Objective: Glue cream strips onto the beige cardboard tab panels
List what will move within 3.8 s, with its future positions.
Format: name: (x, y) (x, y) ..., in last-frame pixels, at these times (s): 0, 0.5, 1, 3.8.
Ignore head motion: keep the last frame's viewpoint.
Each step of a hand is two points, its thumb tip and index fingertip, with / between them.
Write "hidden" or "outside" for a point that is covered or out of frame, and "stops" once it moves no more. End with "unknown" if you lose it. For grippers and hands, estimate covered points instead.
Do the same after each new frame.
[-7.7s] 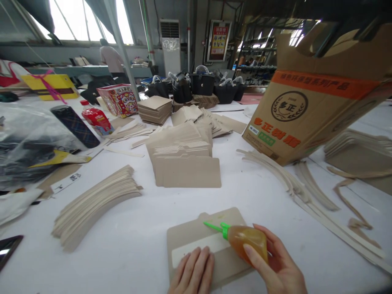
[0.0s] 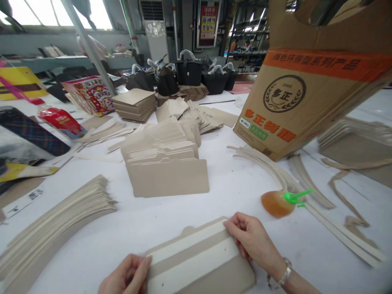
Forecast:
glue bottle with green nozzle: (279, 203) (279, 203) (279, 203) (302, 220)
cream strip: (187, 242) (191, 239) (195, 236) hidden
beige cardboard tab panel: (170, 178) (170, 178) (170, 178) (197, 275)
right hand: (225, 220)/(233, 233) (224, 222)/(231, 232) (222, 204)/(224, 205) (295, 226)/(299, 203)

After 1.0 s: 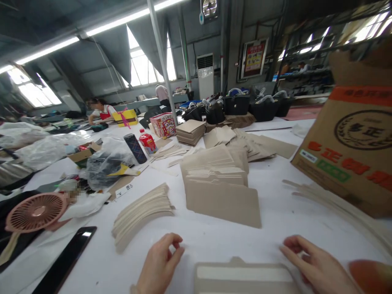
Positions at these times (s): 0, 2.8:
glue bottle with green nozzle: (374, 278) outside
beige cardboard tab panel: (223, 203) outside
left hand: (183, 249)/(184, 247) outside
right hand: (279, 248)/(282, 251) outside

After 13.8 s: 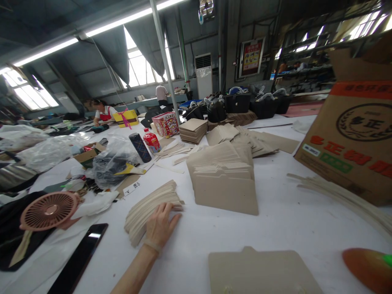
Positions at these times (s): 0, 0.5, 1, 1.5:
left hand: (177, 213)/(174, 210) (177, 210)/(173, 211) (178, 213)/(174, 216) (182, 232)/(179, 230)

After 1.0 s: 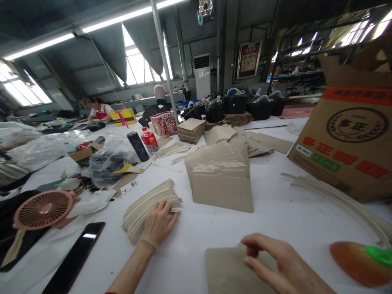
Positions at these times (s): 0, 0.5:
left hand: (176, 211)/(172, 213) (180, 229)/(177, 227)
right hand: (250, 257)/(244, 248) (182, 228)/(185, 233)

